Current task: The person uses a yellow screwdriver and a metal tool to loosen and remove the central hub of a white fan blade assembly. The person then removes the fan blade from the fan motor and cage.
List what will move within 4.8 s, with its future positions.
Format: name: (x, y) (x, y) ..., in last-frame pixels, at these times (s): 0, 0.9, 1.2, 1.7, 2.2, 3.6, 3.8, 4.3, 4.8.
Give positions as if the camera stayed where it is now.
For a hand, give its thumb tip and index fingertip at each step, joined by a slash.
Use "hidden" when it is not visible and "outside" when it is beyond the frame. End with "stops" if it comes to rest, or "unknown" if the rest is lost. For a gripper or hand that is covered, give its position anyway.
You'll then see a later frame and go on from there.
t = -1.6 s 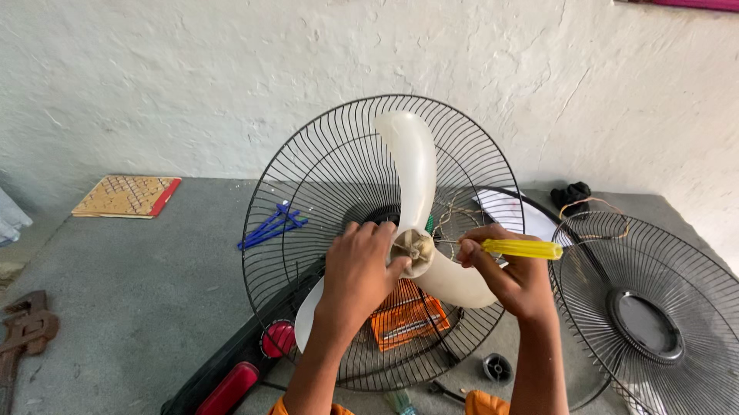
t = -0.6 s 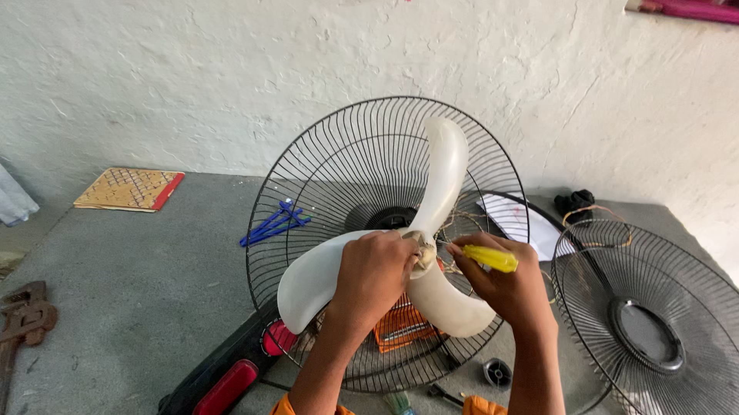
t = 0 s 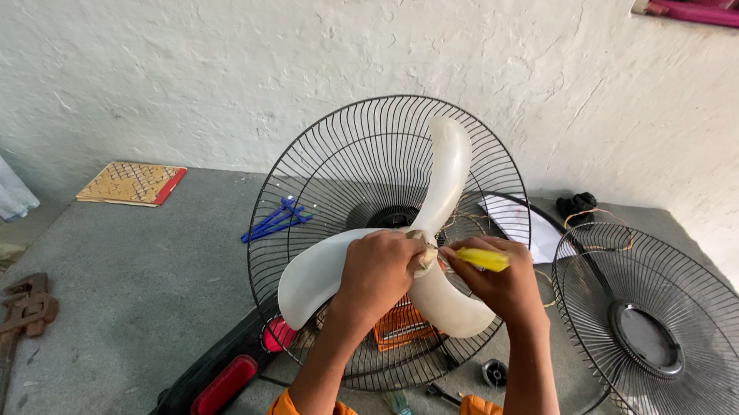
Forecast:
yellow screwdriver: (473, 257) (453, 269) (461, 262) (458, 254) (490, 236) (498, 249) (506, 268) (509, 264) (477, 268)
left hand: (423, 254)/(421, 250) (412, 262)/(420, 245) (402, 264)/(419, 249) (409, 262)/(419, 237) (405, 262)/(378, 205) (409, 259)/(394, 236) (412, 266)/(390, 247) (410, 279)/(383, 265) (408, 273)/(384, 274)
right hand: (444, 257)/(451, 247) (436, 265)/(440, 253) (434, 258)/(443, 253) (431, 254)/(444, 257) (457, 246)/(463, 250) (459, 235)/(462, 225) (477, 254)/(464, 238) (488, 252)/(478, 251) (444, 258)/(453, 253)

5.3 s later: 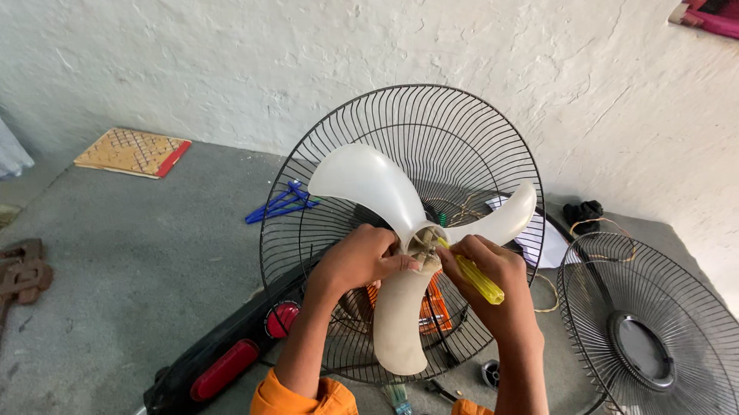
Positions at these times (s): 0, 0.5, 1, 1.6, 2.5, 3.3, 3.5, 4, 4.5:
yellow screwdriver: (468, 269) (478, 260) (476, 268) (487, 256) (461, 270) (450, 275) (446, 273) (476, 255) (447, 272)
left hand: (421, 266)/(395, 259) (413, 267)/(406, 246) (415, 269)/(404, 249) (414, 270)/(408, 244) (416, 266)/(400, 259) (416, 262)/(404, 254) (411, 264)/(402, 251) (404, 266)/(399, 238) (408, 260)/(398, 251)
right hand: (441, 257)/(456, 260) (451, 249)/(451, 249) (442, 245)/(448, 252) (461, 245)/(459, 243) (442, 254)/(450, 251) (434, 267)/(437, 242) (427, 262)/(436, 248) (449, 252)/(454, 246) (427, 258)/(434, 242)

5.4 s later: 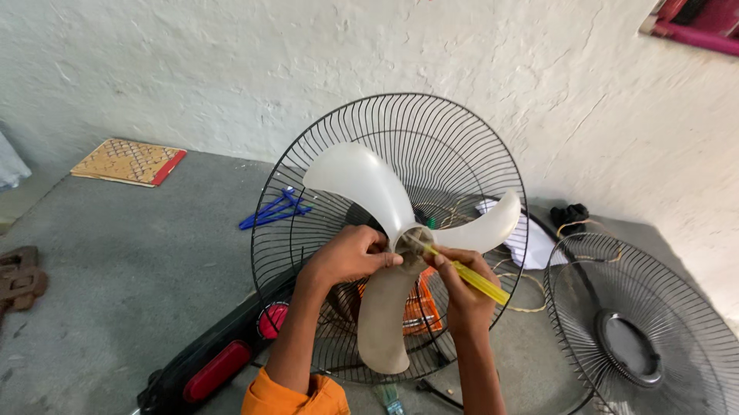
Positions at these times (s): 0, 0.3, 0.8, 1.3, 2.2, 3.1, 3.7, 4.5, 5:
white three-blade fan propeller: (415, 247) (414, 247) (419, 250) (413, 252) (413, 251) (408, 249) (409, 254) (397, 256) (397, 258)
yellow screwdriver: (468, 274) (477, 283) (480, 287) (477, 289) (477, 279) (560, 308) (524, 350) stops
left hand: (401, 263)/(389, 254) (401, 261)/(388, 252) (405, 254)/(385, 249) (403, 240)/(391, 227) (404, 236)/(395, 229) (398, 236)/(389, 227) (398, 245)/(390, 233) (390, 233)/(376, 233) (389, 234)/(372, 233)
right hand: (442, 259)/(441, 252) (447, 265)/(456, 263) (446, 268)/(476, 266) (447, 270)/(462, 269) (450, 265)/(463, 264) (531, 326)/(541, 328) (491, 316)/(484, 302) (450, 332)/(445, 317) (445, 342)/(441, 318)

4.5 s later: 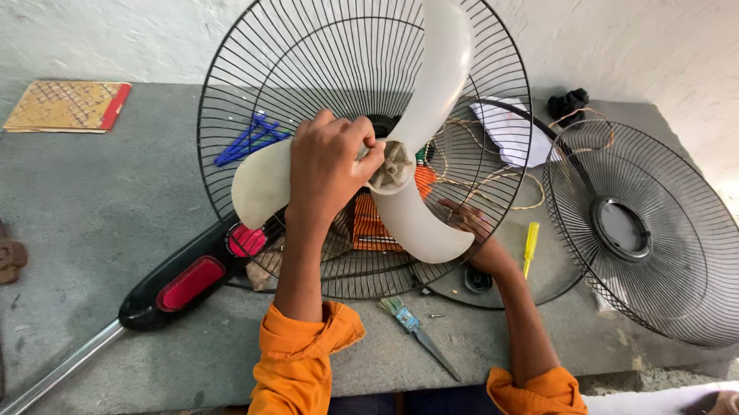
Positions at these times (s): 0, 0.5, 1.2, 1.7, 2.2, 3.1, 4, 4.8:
orange screwdriver bit case: (379, 226) (379, 226) (391, 224) (483, 243) (493, 233) (496, 235) (477, 209) (479, 203)
right hand: (447, 242)/(442, 229) (443, 252)/(438, 230) (446, 234)/(442, 214) (519, 231)/(511, 225) (525, 248)/(522, 237) (485, 272)/(522, 232) (465, 237)/(499, 222) (465, 229)/(487, 212)

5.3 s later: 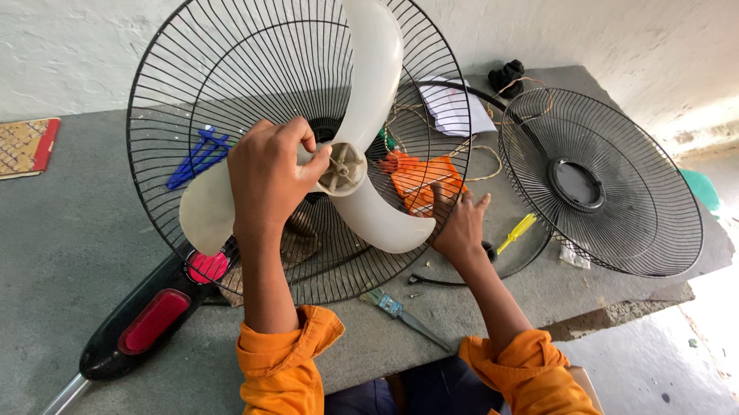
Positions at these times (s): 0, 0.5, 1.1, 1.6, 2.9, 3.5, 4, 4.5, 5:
orange screwdriver bit case: (428, 188) (360, 188) stops
thin metal screwdriver bit: (440, 201) (465, 194) (415, 176) (382, 162) (370, 150) (372, 151) (375, 157) (369, 146) (369, 152)
left hand: (326, 146)/(302, 150) (327, 149)/(301, 150) (325, 153)/(310, 150) (320, 153)/(314, 145) (321, 157)/(321, 141) stops
right hand: (417, 217)/(439, 181) (462, 190)/(474, 192) (416, 175)/(410, 175) (378, 165)/(379, 155) (362, 157)/(362, 141) (374, 159)/(357, 145) (368, 153)/(358, 141) (361, 154)/(360, 145) (358, 153)/(356, 140)

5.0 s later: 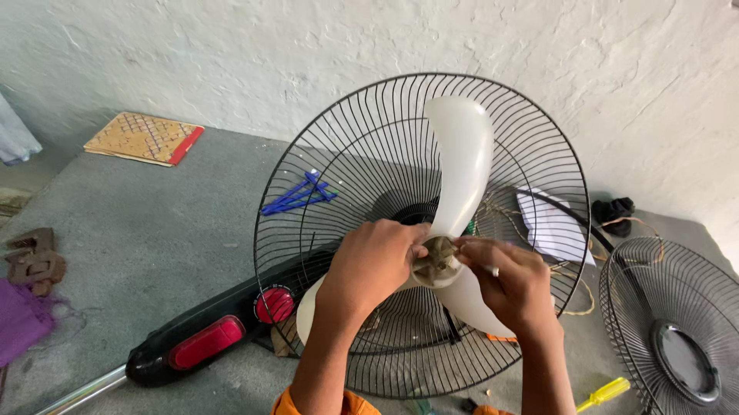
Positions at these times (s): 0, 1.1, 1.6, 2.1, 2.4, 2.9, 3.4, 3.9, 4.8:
right hand: (463, 255)/(467, 243) (473, 265)/(473, 255) (478, 271)/(471, 260) (475, 269)/(470, 258) (470, 265)/(474, 257) (470, 259)/(468, 250) (467, 260)/(473, 256) (469, 261)/(474, 255) (472, 255)/(478, 252)

